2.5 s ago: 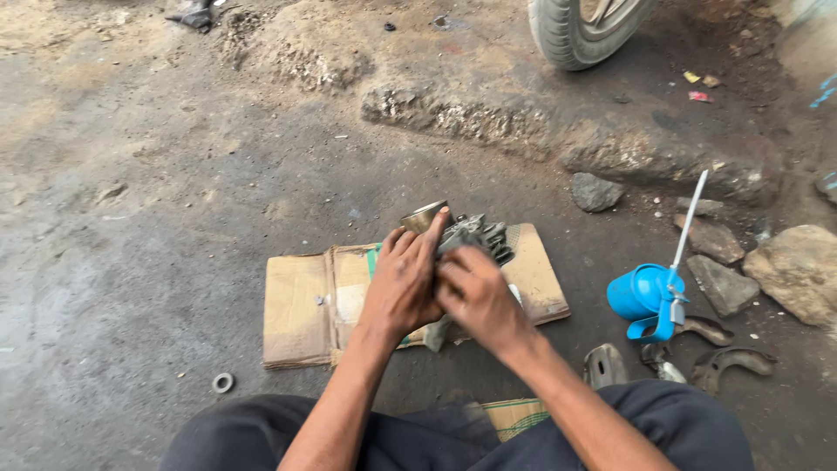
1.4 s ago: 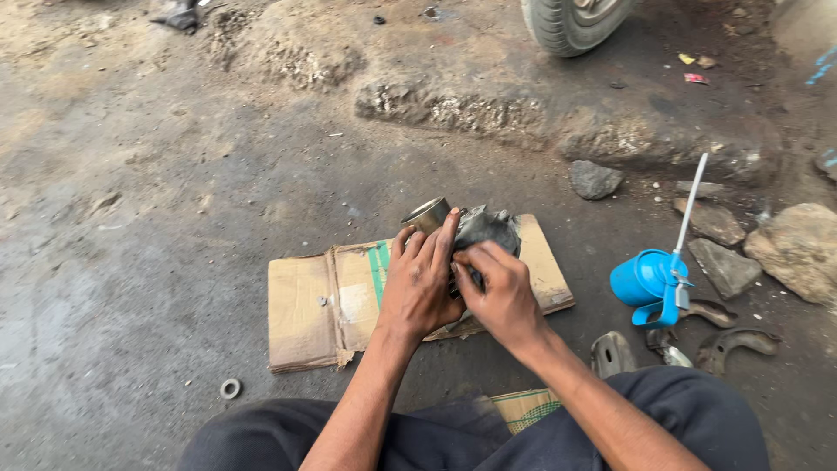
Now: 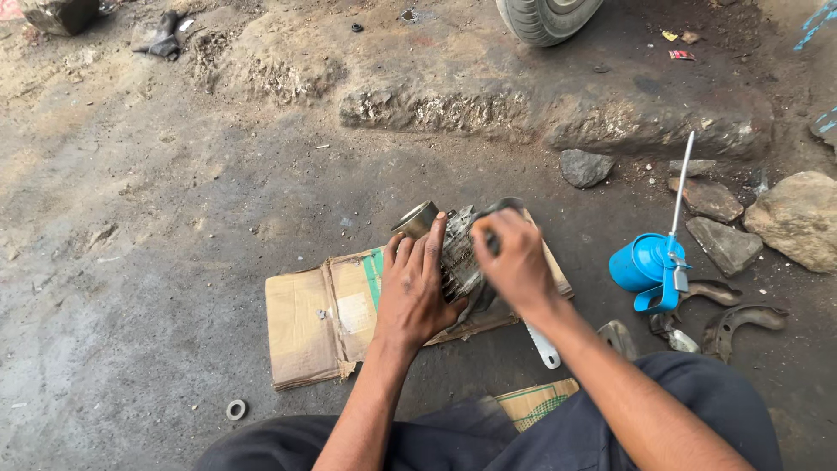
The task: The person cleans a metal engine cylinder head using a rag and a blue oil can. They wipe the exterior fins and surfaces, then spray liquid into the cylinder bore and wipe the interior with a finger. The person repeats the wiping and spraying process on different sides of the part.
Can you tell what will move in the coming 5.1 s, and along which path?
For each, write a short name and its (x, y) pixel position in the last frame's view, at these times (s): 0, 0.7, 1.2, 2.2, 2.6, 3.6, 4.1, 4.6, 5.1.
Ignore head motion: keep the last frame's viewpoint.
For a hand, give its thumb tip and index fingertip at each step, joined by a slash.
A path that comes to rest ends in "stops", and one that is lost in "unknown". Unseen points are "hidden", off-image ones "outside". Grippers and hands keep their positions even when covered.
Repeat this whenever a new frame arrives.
grey rag: (490, 243) (487, 269) (478, 241) (486, 279) (489, 285) (462, 307) (461, 314) (471, 305) (453, 321)
left hand: (463, 302)/(433, 212) (460, 304)/(430, 215) (453, 298)/(428, 212) (461, 302)/(427, 213) (459, 302)/(427, 212) (458, 298)/(420, 209) (451, 296)/(416, 208) (458, 303)/(407, 209) (453, 303)/(407, 208)
right hand: (471, 230)/(473, 230) (474, 232)/(475, 234) (451, 275)/(453, 268) (482, 228)/(485, 226) (484, 260)/(486, 252) (471, 282)/(457, 274) (474, 279)/(459, 269) (475, 258)/(465, 244) (454, 283)/(436, 269)

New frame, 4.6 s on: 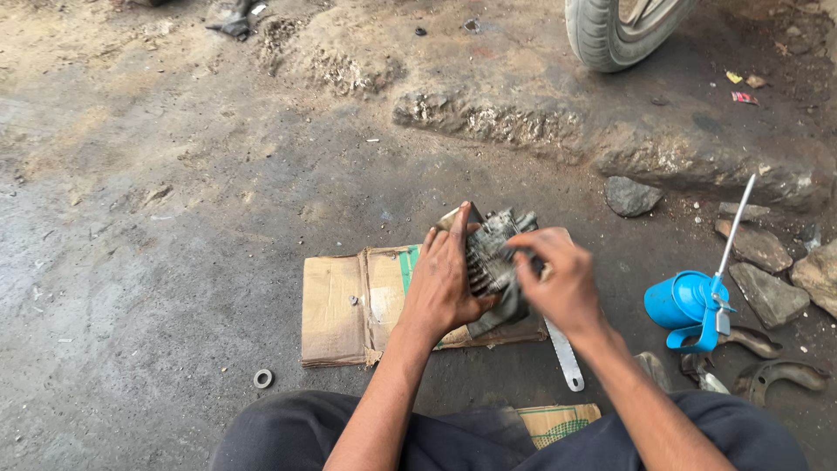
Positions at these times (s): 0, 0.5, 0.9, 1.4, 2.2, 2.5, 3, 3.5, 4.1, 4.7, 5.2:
grey rag: (507, 305) (490, 317) (506, 304) (515, 292) (505, 303) (529, 233) (514, 269) (502, 232) (511, 291) (492, 289) (485, 299)
left hand: (493, 301)/(459, 202) (488, 301)/(460, 200) (491, 301)/(456, 199) (489, 302)/(462, 204) (491, 308)/(469, 206) (497, 315)/(484, 212) (495, 317)/(489, 213) (487, 305)/(482, 207) (488, 307)/(473, 202) (484, 299)/(472, 196) (480, 292)/(468, 195)
right hand: (517, 259)/(509, 244) (495, 280)/(479, 264) (535, 254)/(510, 243) (536, 243)/(523, 223) (517, 250)/(503, 230) (536, 234)/(529, 207) (520, 245)/(508, 235) (493, 257)/(491, 235) (518, 237)/(516, 216) (502, 277)/(488, 256) (494, 278)/(477, 262)

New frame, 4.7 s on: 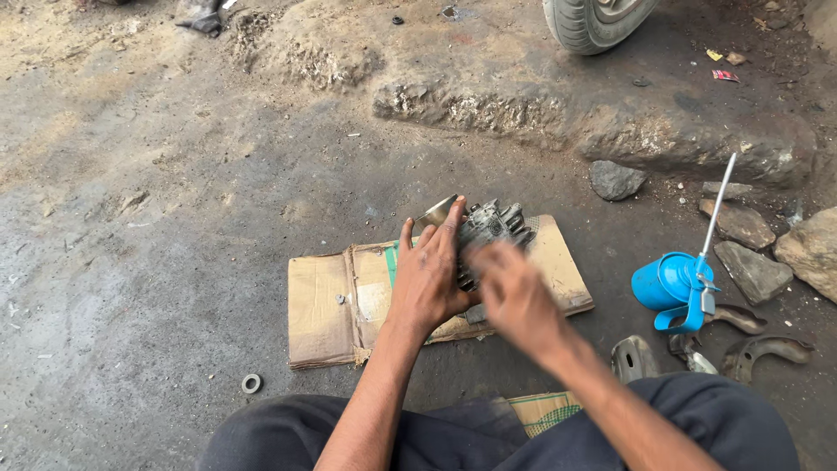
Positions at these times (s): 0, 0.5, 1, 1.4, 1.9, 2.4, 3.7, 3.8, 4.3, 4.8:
finned metal engine cylinder: (475, 235) (473, 238) (468, 240) (468, 239) (469, 241) (470, 241) (476, 247) (480, 249) stops
grey rag: (477, 288) (471, 298) (479, 306) (473, 305) (489, 299) (494, 292) (497, 300) (519, 282) stops
left hand: (470, 297)/(454, 194) (466, 291)/(451, 193) (472, 297)/(445, 191) (473, 296)/(444, 193) (472, 298)/(444, 193) (473, 296)/(446, 193) (478, 305)/(447, 200) (478, 306)/(452, 200) (481, 307)/(460, 204) (485, 313)/(470, 210)
right hand: (488, 275)/(473, 255) (479, 276)/(462, 260) (497, 267)/(485, 252) (492, 274)/(480, 264) (506, 256)/(496, 247) (514, 247)/(506, 243) (524, 252)/(511, 237) (556, 233)/(547, 215) (517, 239)/(517, 226) (519, 242)/(517, 225)

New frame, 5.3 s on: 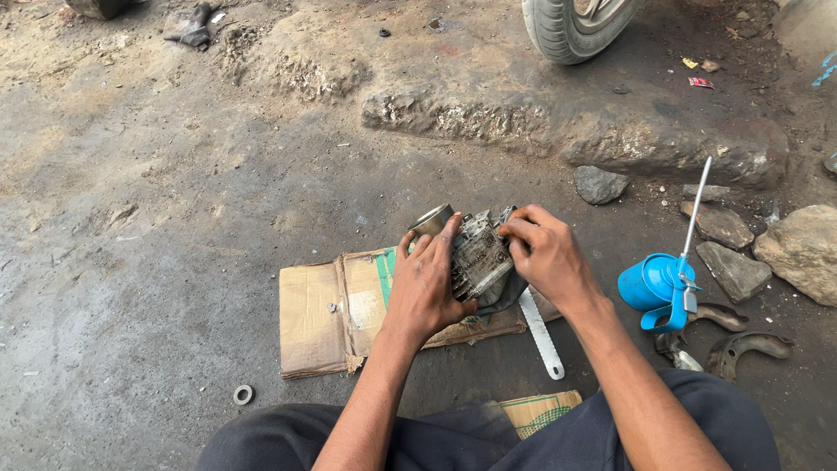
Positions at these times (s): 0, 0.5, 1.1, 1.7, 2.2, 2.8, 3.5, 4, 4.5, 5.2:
grey rag: (509, 288) (514, 283) (521, 271) (515, 279) (484, 297) (478, 298) (499, 283) (497, 283) (480, 297) (489, 298)
left hand: (473, 313)/(455, 212) (474, 311)/(456, 213) (473, 312)/(461, 214) (470, 309)/(456, 210) (466, 307)/(449, 205) (466, 303)/(446, 203) (469, 305)/(446, 204) (470, 310)/(450, 207) (463, 297)/(444, 201) (465, 296)/(440, 199)
right hand: (511, 236)/(502, 227) (507, 234)/(514, 212) (525, 223)/(528, 214) (513, 227)/(516, 218) (480, 256)/(475, 249) (475, 263)/(466, 251) (499, 226)/(496, 216) (495, 225)/(493, 217) (479, 259)/(478, 259) (498, 253)/(498, 245)

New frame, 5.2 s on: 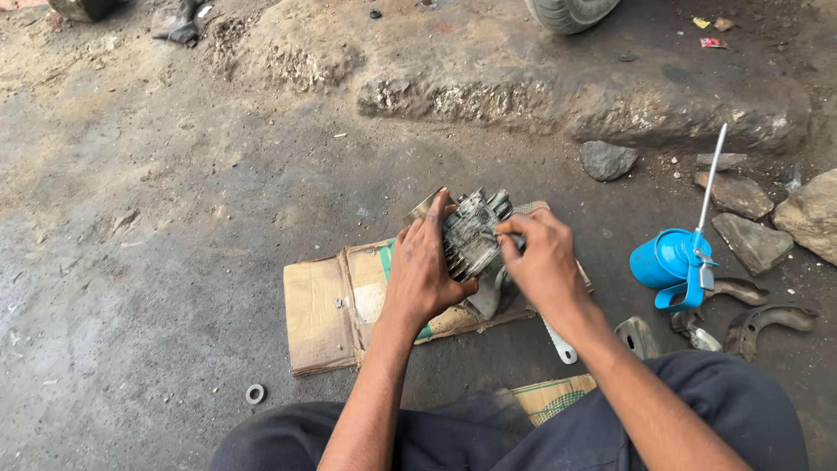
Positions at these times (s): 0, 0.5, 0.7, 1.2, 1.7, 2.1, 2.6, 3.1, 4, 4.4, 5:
finned metal engine cylinder: (466, 233) (462, 233) (467, 238) (476, 234) (418, 227) (428, 226) (410, 229) (439, 249) (427, 240) (412, 233) (393, 233)
grey rag: (494, 287) (508, 276) (492, 251) (567, 241) (597, 238) (578, 259) (579, 253) (582, 242) (563, 255) stops
blue oil can with long spout: (668, 262) (668, 262) (668, 262) (668, 262) (668, 262) (668, 262) (668, 262) (668, 262) (654, 250) (547, 236) (531, 289)
left hand: (470, 287)/(438, 189) (468, 287)/(434, 187) (477, 294)/(473, 199) (482, 294)/(453, 184) (430, 240)/(353, 184) (443, 219)/(373, 180) (418, 232)/(352, 214) (425, 243)/(412, 202) (405, 227)/(378, 198) (389, 224)/(364, 211) (372, 222)/(334, 207)
right hand: (502, 240)/(500, 232) (537, 218)/(538, 205) (511, 217)/(503, 198) (640, 170)/(642, 151) (605, 192)/(602, 176) (575, 213)/(572, 195) (596, 198)/(596, 184) (656, 198)/(665, 175) (684, 240)/(679, 250) (687, 224)/(663, 267) (564, 261)/(566, 290)

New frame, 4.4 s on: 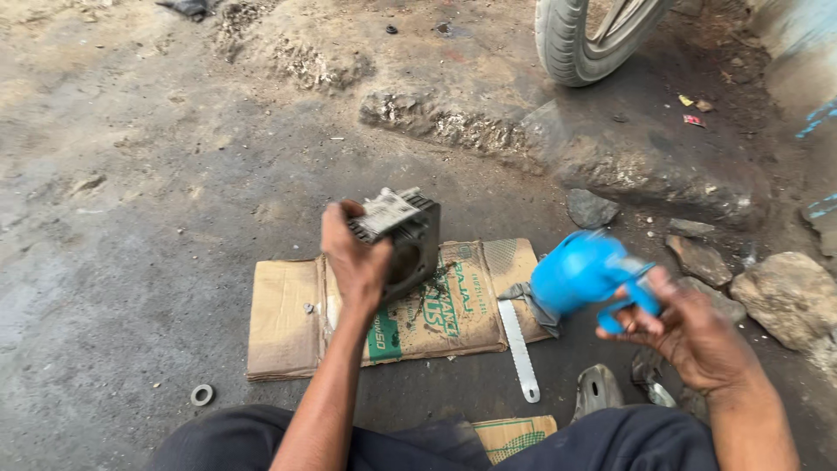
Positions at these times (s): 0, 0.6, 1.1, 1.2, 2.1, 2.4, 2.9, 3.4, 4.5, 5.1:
finned metal engine cylinder: (400, 243) (379, 240) (378, 241) (378, 240) (381, 240) (383, 242) (386, 240) (386, 239) (392, 243) (391, 255)
blue oil can with long spout: (583, 273) (532, 319) (517, 322) (517, 323) (539, 331) (636, 275) (588, 330) (532, 339) (633, 264) (641, 280)
left hand: (377, 230)/(354, 214) (359, 225)/(323, 205) (357, 226)/(320, 207) (357, 226)/(321, 207) (368, 236)/(343, 192) (376, 230)/(331, 188) (371, 230)/(336, 188) (371, 235)/(351, 194) (377, 238)/(357, 197) (378, 249)/(356, 208)
right hand: (662, 270)/(635, 308) (544, 290)/(541, 318) (546, 290)/(550, 319) (548, 287)/(554, 319) (563, 289)/(571, 317) (716, 259)/(679, 265) (627, 288)/(614, 328) (523, 310)/(529, 344) (680, 234)/(646, 269) (409, 323)/(404, 258)

